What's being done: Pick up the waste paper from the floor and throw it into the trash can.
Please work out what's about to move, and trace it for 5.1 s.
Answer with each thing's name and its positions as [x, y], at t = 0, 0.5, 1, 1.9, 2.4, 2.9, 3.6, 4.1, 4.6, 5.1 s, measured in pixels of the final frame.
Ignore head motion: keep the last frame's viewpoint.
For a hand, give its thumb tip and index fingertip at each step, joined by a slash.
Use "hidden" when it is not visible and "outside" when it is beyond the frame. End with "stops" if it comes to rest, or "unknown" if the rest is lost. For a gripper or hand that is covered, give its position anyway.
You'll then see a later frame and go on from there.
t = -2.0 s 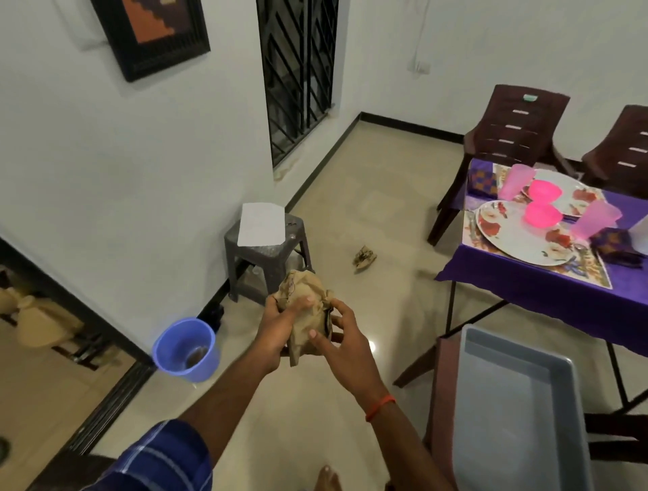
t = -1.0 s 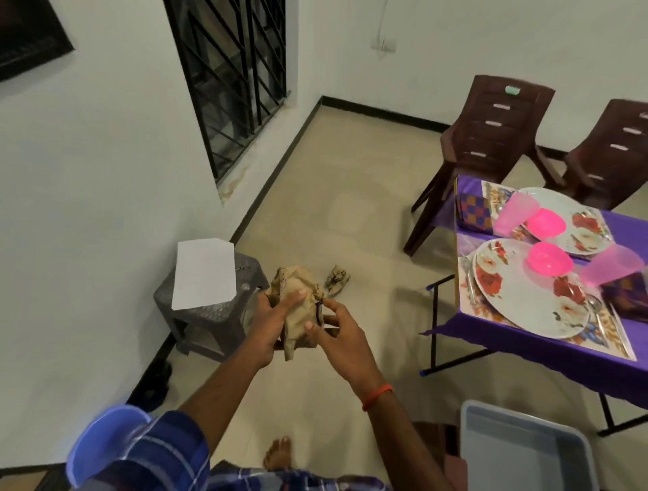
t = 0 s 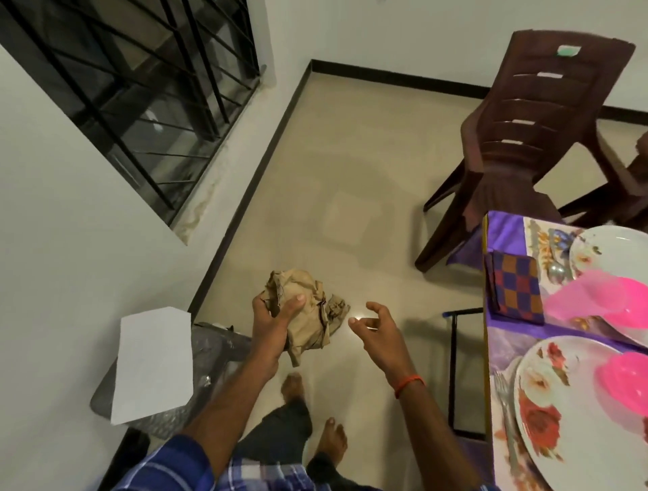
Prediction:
large crumpled brown paper wad: [298, 311] [291, 277] [297, 281] [298, 290] [293, 258] [252, 227] [187, 309] [97, 447] outside outside
small crumpled brown paper: [337, 311] [337, 311] [337, 311] [329, 318] [350, 237] [265, 182] [206, 270] [106, 452] outside outside
left hand: [304, 297]/[279, 291] [295, 239]/[282, 247] [306, 245]/[294, 250] [304, 261]/[294, 265] [291, 212]/[283, 213] [240, 161]/[245, 179] [140, 282]/[170, 273] outside outside outside
right hand: [350, 318]/[363, 303] [346, 267]/[356, 265] [339, 289]/[345, 291] [326, 306]/[329, 301] [352, 222]/[349, 205] [255, 146]/[252, 140] [177, 242]/[166, 241] outside/[36, 430] outside outside

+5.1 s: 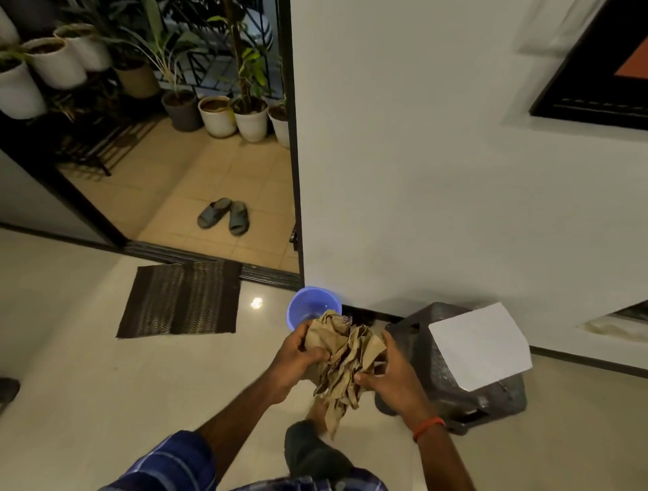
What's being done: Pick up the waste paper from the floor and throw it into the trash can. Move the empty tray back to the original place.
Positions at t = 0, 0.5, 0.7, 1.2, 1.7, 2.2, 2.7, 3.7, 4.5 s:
large crumpled brown paper wad: [325, 341] [326, 316] [323, 317] [314, 306] [301, 295] [311, 310] [311, 310] [311, 310] hidden
small crumpled brown paper: [352, 362] [347, 334] [344, 335] [336, 319] [318, 308] [322, 315] [322, 315] [322, 315] hidden
left hand: [329, 354]/[326, 324] [324, 296]/[332, 286] [324, 298]/[329, 284] [311, 285]/[313, 275] [307, 284]/[298, 259] [299, 281]/[301, 257] [296, 269]/[303, 242] [337, 406]/[379, 368] outside
right hand: [352, 377]/[365, 337] [348, 322]/[353, 305] [340, 306]/[346, 298] [334, 293]/[342, 284] [324, 300]/[340, 287] [315, 312]/[333, 302] [312, 295]/[334, 285] [341, 421]/[395, 431] outside

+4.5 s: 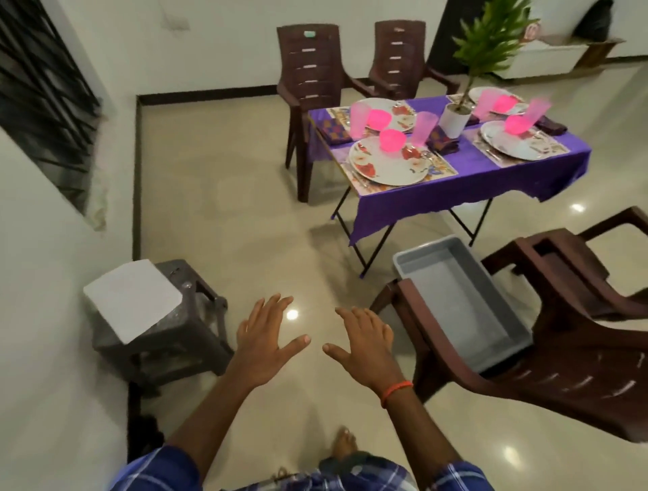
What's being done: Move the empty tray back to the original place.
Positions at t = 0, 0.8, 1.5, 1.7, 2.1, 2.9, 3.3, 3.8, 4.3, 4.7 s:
gray plastic tray: [461, 302] [461, 302] [461, 302] [461, 302] [461, 302] [461, 302] [455, 296] [459, 297] [486, 280] [497, 263]
left hand: [308, 334]/[289, 297] [427, 294]/[412, 262] [462, 247]/[453, 227] [465, 240]/[453, 222] [465, 242]/[454, 228] [444, 260]/[434, 247] [437, 257]/[428, 237] [443, 248]/[428, 239] [461, 225]/[444, 227] [452, 209]/[436, 212]
right hand: [324, 341]/[338, 306] [437, 307]/[454, 288] [471, 269]/[492, 262] [476, 267]/[496, 263] [492, 275]/[511, 276] [491, 325]/[506, 338] [488, 335]/[516, 350] [506, 334]/[515, 346] [553, 320]/[563, 328] [579, 298]/[588, 306]

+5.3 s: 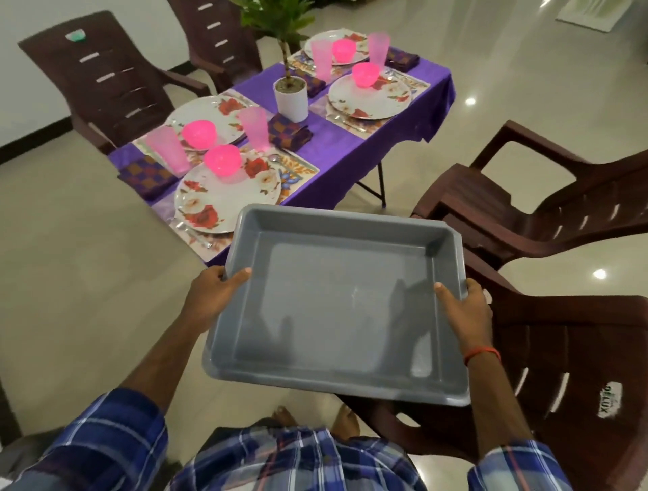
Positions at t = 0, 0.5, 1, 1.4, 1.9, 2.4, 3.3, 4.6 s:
gray plastic tray: [340, 302] [252, 324] [137, 410] [82, 414] [31, 385] outside outside outside
left hand: [251, 268]/[241, 280] [129, 327]/[130, 344] outside outside outside outside outside outside
right hand: [439, 282]/[453, 281] [338, 266]/[356, 260] [216, 323]/[239, 305] [142, 310]/[164, 296] [56, 275]/[80, 271] outside outside outside

